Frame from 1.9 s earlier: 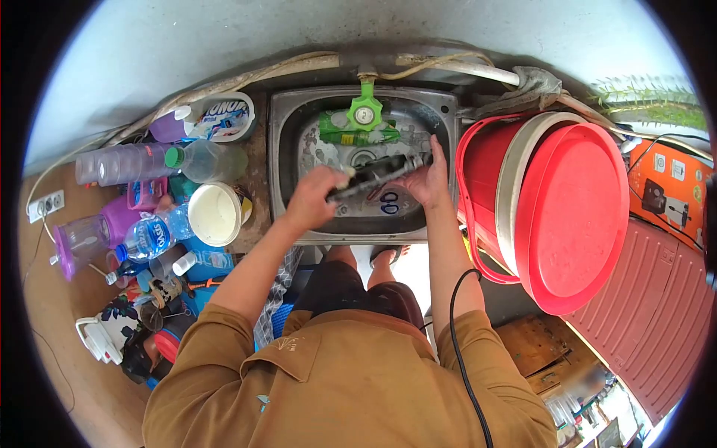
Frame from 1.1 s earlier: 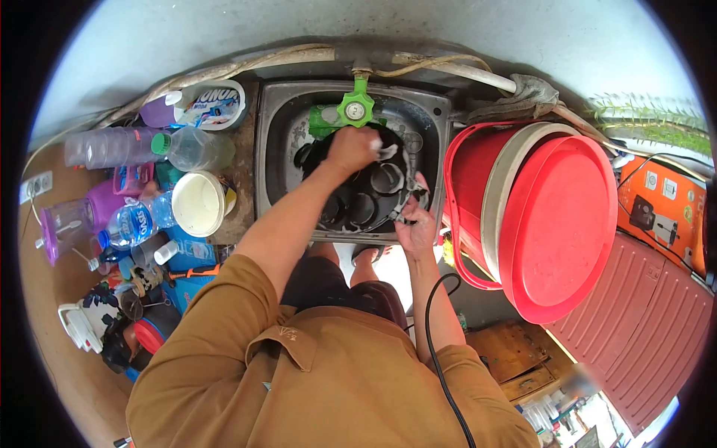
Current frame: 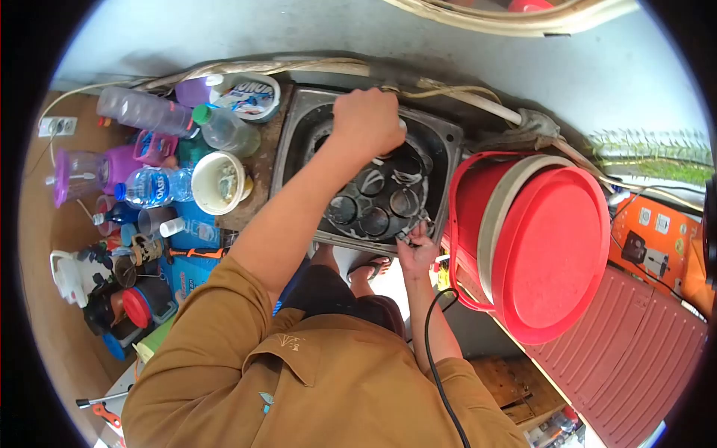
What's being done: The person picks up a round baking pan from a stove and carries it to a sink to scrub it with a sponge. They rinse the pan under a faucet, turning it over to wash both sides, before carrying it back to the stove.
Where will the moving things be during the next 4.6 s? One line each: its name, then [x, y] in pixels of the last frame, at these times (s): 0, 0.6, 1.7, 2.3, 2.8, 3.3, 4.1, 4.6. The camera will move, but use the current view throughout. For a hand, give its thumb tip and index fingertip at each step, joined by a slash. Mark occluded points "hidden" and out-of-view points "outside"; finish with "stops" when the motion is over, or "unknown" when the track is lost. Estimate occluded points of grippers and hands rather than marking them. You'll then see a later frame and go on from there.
black round multi-cup baking pan: [374, 188] [377, 172] [367, 172] [376, 181] [382, 188] [388, 186] [363, 162] [340, 149]
green faucet knob: [394, 125] [367, 121] [384, 124] stops
left hand: [402, 125]/[382, 113] [367, 139]/[378, 148] [402, 128]/[393, 103] [338, 125]/[324, 121] [347, 128]/[337, 127] [346, 120]/[346, 124] [319, 128]/[324, 123] [290, 131]/[291, 119]
right hand: [418, 239]/[421, 212] [408, 227]/[412, 203] [400, 222]/[405, 198] [418, 243]/[419, 215] [418, 252]/[422, 227] [423, 250]/[426, 228] [417, 207]/[416, 187] [406, 161]/[403, 160]

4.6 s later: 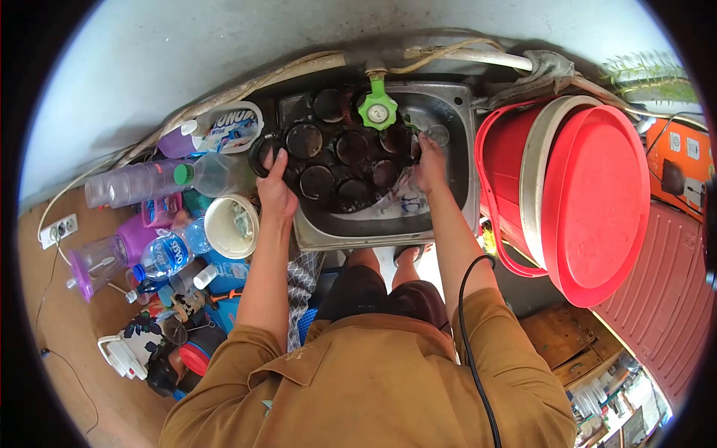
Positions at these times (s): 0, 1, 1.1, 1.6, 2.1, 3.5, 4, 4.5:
black round multi-cup baking pan: [345, 149] [353, 130] [357, 130] [374, 138] [385, 131] [352, 201] [372, 184] [383, 173]
left hand: [284, 152]/[281, 138] [296, 143]/[298, 130] [300, 142]/[302, 129] [306, 143]/[317, 131] [325, 132]/[339, 125] [333, 262]/[337, 246] [324, 225]/[321, 201] [300, 194]/[304, 165]
right hand: [420, 138]/[416, 138] [406, 126]/[399, 121] [423, 123]/[422, 118] [451, 133]/[449, 125] [457, 141]/[457, 129] [374, 145]/[367, 150] [425, 150]/[407, 137] [450, 168]/[442, 151]

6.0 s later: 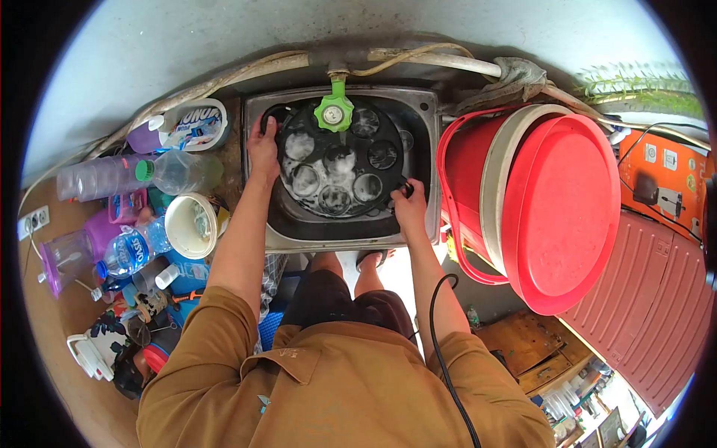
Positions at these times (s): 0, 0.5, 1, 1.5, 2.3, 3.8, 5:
black round multi-cup baking pan: [339, 158] [314, 156] [291, 165] [311, 160] [366, 158] [341, 145] [339, 152]
left hand: [273, 119]/[272, 113] [252, 122]/[243, 111] [261, 121]/[244, 99] [247, 132]/[236, 115] [320, 120]/[308, 112] [268, 100]/[243, 94] [283, 132]/[260, 122]
right hand: [393, 192]/[404, 183] [362, 171]/[366, 161] [320, 183]/[323, 172] [363, 158]/[362, 161] [409, 197]/[420, 189] [382, 152]/[388, 147] [398, 153]/[404, 154]

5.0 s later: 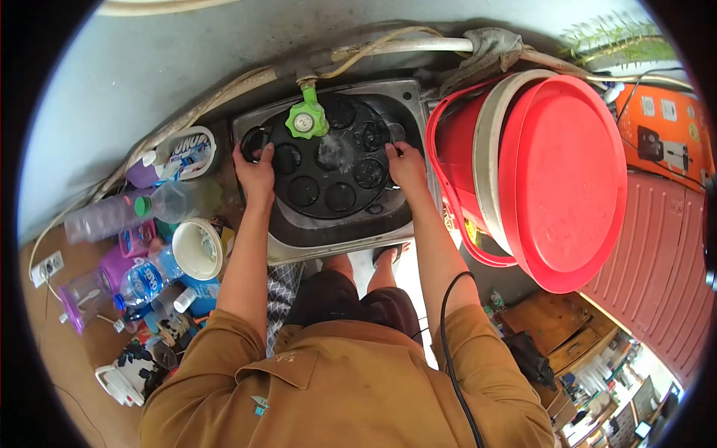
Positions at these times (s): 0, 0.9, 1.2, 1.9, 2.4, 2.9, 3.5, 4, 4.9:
black round multi-cup baking pan: [328, 156] [359, 187] [370, 182] [359, 199] [350, 216] [339, 220] [345, 214] [348, 209] [365, 207]
soapy yellowish sponge: [208, 244] [208, 244] [208, 244] [208, 244] [203, 238] [182, 241] [297, 140] [317, 133] hidden
left hand: [270, 146]/[247, 140] [321, 148]/[300, 144] [336, 134]/[313, 125] [340, 140]/[327, 123] [199, 243]/[198, 241] [184, 246]/[180, 240] [297, 140]/[297, 132] [310, 131]/[313, 138] [326, 120]/[327, 131]
right hand: [387, 146]/[395, 147] [404, 199]/[395, 194] [424, 205]/[416, 194] [410, 219]/[397, 201] [408, 227]/[387, 216] [401, 226]/[378, 219] [405, 224]/[385, 210] [412, 214]/[388, 201] [425, 217]/[402, 200]

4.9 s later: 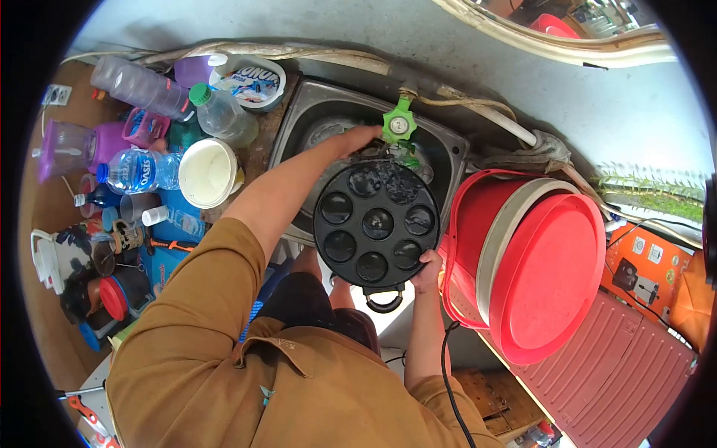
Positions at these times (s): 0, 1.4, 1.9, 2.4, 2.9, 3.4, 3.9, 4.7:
black round multi-cup baking pan: [376, 223] [377, 213] [378, 214] [376, 216] [380, 212] [381, 221] [384, 210] [392, 214]
left hand: [386, 132]/[376, 141] [392, 138]/[394, 146] [387, 135]/[387, 134] [380, 140]/[381, 141] [379, 141]/[380, 139] [377, 166]/[370, 159] [370, 175]/[369, 172] [352, 182]/[351, 182]
right hand: [423, 256]/[410, 234] [414, 251]/[402, 232] [417, 256]/[404, 237] [416, 258]/[404, 237] [419, 255]/[407, 233] [441, 230]/[425, 218] [457, 211]/[437, 200] [449, 241]/[451, 227]

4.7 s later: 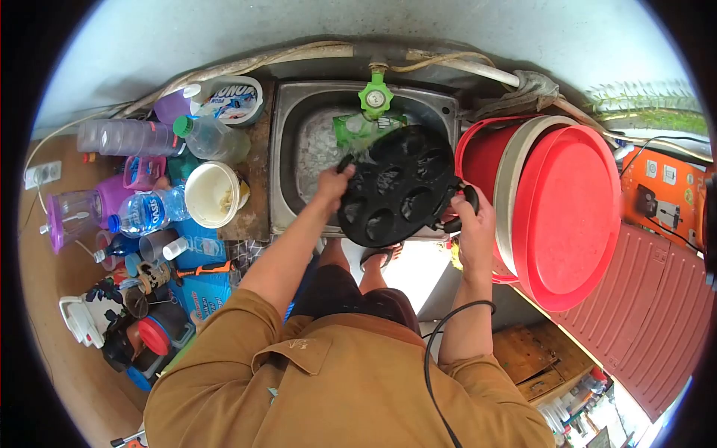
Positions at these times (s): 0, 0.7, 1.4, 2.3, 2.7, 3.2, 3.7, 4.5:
black round multi-cup baking pan: [397, 186] [434, 177] [477, 202] [546, 185] [579, 164] [619, 186] [633, 159] [607, 313]
left hand: [352, 166]/[352, 167] [381, 147]/[382, 159] [378, 118]/[370, 101] [441, 95]/[432, 49] [452, 92]/[452, 45] [478, 29]/outside [488, 13]/outside [548, 127]/[534, 40]
right hand: [454, 199]/[453, 185] [496, 212]/[505, 176] [522, 223]/[547, 177] [613, 363]/[634, 371] [642, 300]/[665, 284] [646, 305]/[665, 286] [664, 325]/[685, 306] [592, 389]/[596, 393]

